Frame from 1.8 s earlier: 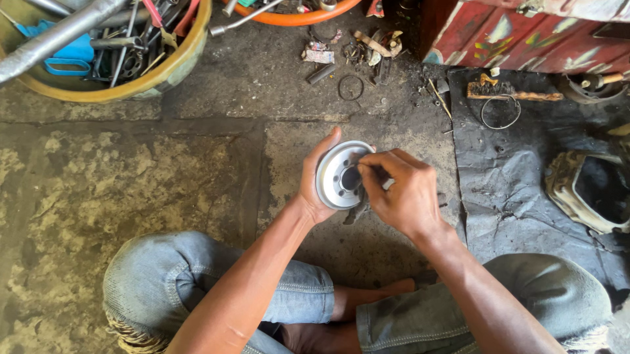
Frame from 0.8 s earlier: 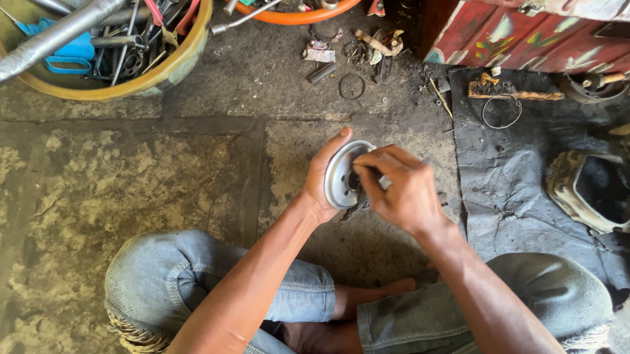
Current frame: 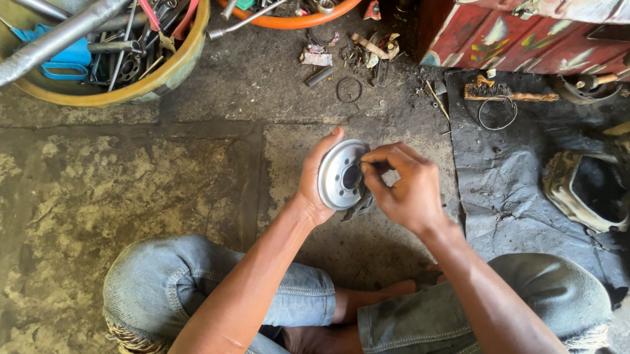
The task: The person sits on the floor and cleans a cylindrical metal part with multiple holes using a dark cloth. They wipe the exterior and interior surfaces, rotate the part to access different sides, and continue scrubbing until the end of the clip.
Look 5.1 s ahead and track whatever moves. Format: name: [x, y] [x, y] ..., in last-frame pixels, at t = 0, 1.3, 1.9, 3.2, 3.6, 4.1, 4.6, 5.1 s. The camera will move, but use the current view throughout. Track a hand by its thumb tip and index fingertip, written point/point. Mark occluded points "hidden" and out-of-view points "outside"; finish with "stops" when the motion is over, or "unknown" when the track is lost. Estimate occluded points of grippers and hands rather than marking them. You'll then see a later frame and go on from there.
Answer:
round metal clutch hub with holes and posts: [345, 175] [342, 187] [340, 187] [333, 176] [325, 170] [345, 188] [358, 193] [354, 201]
dark cleaning cloth: [361, 202] [354, 215] [361, 188] [357, 207] [357, 207] [377, 187] [378, 194] [376, 215]
left hand: [334, 130]/[366, 151] [346, 144]/[355, 167] [341, 143]/[355, 165] [322, 140]/[347, 157] [308, 129]/[338, 147] [340, 145]/[364, 165] [351, 144]/[371, 172] [357, 150]/[381, 166]
right hand: [370, 166]/[368, 157] [364, 171]/[374, 157] [349, 183]/[367, 164] [355, 213]/[353, 194] [357, 205]/[369, 173] [380, 168]/[404, 139] [374, 163]/[394, 142] [360, 172]/[374, 151]

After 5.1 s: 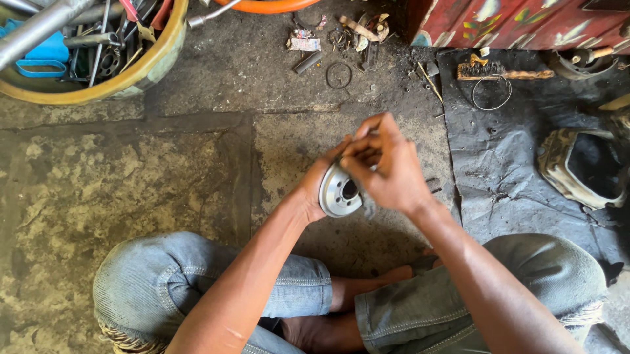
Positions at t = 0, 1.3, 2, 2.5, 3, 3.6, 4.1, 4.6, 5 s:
round metal clutch hub with holes and posts: [341, 190] [312, 189] stops
dark cleaning cloth: [367, 203] [417, 125] [390, 127] [402, 128] [380, 140] [356, 140] [361, 152] [337, 169] [333, 175]
left hand: [346, 137]/[372, 152] [261, 124]/[336, 112] [270, 129]/[354, 123] [274, 131]/[357, 125] [275, 127]/[351, 117] [358, 163]/[397, 170] [346, 144]/[375, 146] [247, 121]/[263, 122] [257, 125]/[267, 128]
right hand: [350, 160]/[363, 137] [415, 128]/[426, 105] [389, 117]/[393, 110] [404, 118]/[401, 106] [392, 123]/[393, 111] [372, 120]/[375, 109] [369, 136]/[370, 127] [343, 164]/[339, 152] [345, 176]/[341, 161]

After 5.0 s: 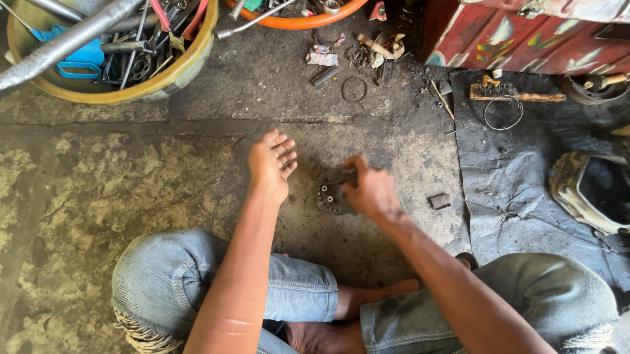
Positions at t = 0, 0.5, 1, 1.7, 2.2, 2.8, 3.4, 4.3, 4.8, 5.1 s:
round metal clutch hub with holes and posts: [333, 195] [345, 196] [422, 139] [329, 166] [316, 151] [349, 161] [340, 157] [339, 161] [337, 164] [348, 167]
dark cleaning cloth: [345, 185] [350, 187] [411, 183] [401, 142] [368, 163] [388, 150] [388, 144] [382, 150] [384, 149] [385, 145]
left hand: [275, 133]/[284, 136] [288, 137]/[296, 145] [293, 135]/[300, 141] [295, 132]/[352, 126] [285, 130]/[335, 125] [320, 138]/[352, 143] [312, 135]/[349, 140] [317, 140]/[350, 143] [315, 141]/[346, 145] [323, 143]/[353, 153]
right hand: [356, 186]/[352, 171] [356, 191]/[356, 172] [427, 136]/[405, 138] [400, 137]/[398, 124] [364, 178]/[368, 148] [381, 153]/[385, 133] [380, 170]/[389, 126] [376, 163]/[382, 134] [379, 166]/[383, 142] [378, 158]/[385, 136]

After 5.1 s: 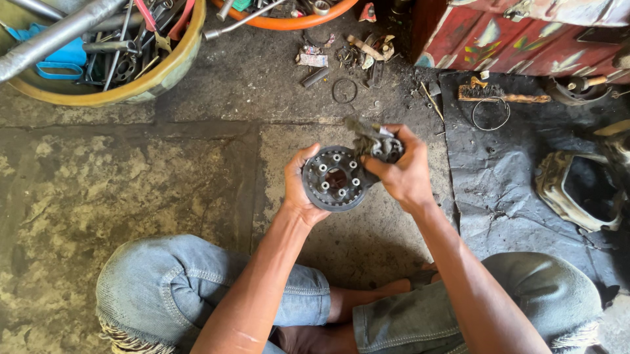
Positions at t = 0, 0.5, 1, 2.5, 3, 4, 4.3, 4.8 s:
round metal clutch hub with holes and posts: [335, 178] [324, 173] [315, 165] stops
dark cleaning cloth: [375, 148] [369, 160] [364, 170] [365, 180] [359, 173] [346, 194] [342, 199] [342, 200]
left hand: [312, 145]/[343, 155] [300, 140]/[332, 143] [285, 136]/[323, 137] [274, 136]/[316, 130] [270, 137]/[317, 127] [276, 141]/[315, 135] stops
right hand: [368, 161]/[374, 138] [362, 170]/[369, 146] [356, 189]/[361, 152] [358, 169]/[360, 147] [364, 172]/[361, 161] [360, 168]/[348, 164] [361, 180]/[341, 176] [363, 179]/[345, 175]

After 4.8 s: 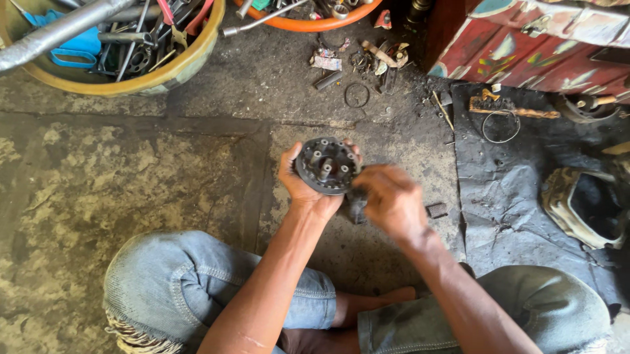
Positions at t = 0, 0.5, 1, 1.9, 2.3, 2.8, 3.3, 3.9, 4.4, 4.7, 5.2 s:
round metal clutch hub with holes and posts: [327, 165] [327, 166] [328, 166] [327, 165] [330, 167] [335, 171] [337, 172] [341, 176] [344, 179] [351, 185] [353, 188]
dark cleaning cloth: [356, 204] [354, 205] [371, 198] [365, 192] [360, 201] [360, 203] [365, 206] [367, 203] [373, 202] [392, 189] [393, 183]
left hand: [291, 142]/[336, 139] [294, 146]/[330, 141] [296, 145]/[336, 140] [290, 145]/[332, 132] [297, 146]/[338, 132] [301, 150]/[343, 138] [304, 149]/[351, 142] [315, 146]/[354, 147] [319, 149]/[357, 154] [331, 151]/[370, 161] [336, 152]/[373, 164]
right hand: [378, 184]/[360, 179] [375, 187]/[354, 183] [362, 202]/[344, 198] [385, 180]/[377, 168] [372, 185]/[377, 166] [373, 172]/[395, 145] [374, 183]/[394, 150] [376, 169]/[394, 151] [378, 166]/[392, 153] [381, 163]/[394, 149] [387, 174]/[396, 143]

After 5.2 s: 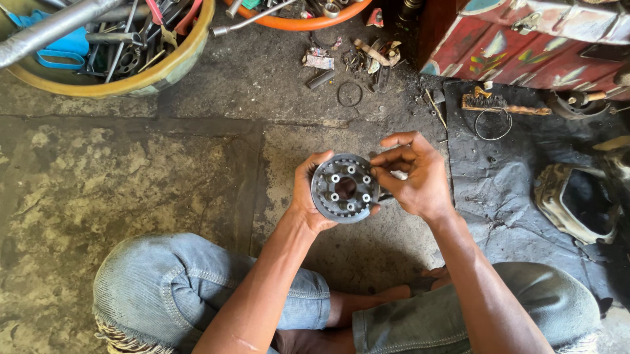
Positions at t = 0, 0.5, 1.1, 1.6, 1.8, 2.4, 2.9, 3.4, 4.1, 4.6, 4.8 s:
round metal clutch hub with holes and posts: [345, 188] [355, 205] [348, 187] [324, 167] [333, 177] [343, 183] [344, 181] [343, 190] [337, 184] [341, 186] [343, 186]
dark cleaning cloth: [384, 182] [381, 169] [396, 172] [362, 209] [353, 201] [352, 209] [349, 213] [351, 214] [345, 224] stops
left hand: [326, 152]/[364, 163] [350, 166]/[382, 178] [325, 144]/[370, 161] [293, 140]/[332, 136] [316, 151]/[348, 148] [330, 151]/[352, 156] [329, 154]/[348, 158] [337, 156]/[338, 170] [334, 161]/[332, 170] [340, 167]/[339, 170] [340, 167]/[337, 168]
right hand: [378, 173]/[387, 142] [371, 172]/[377, 147] [413, 150]/[423, 120] [381, 194]/[375, 163] [366, 156]/[379, 132] [350, 172]/[380, 135] [351, 176]/[380, 146] [347, 170]/[378, 143] [340, 194]/[358, 161] [345, 194]/[363, 160] [346, 194]/[366, 158]

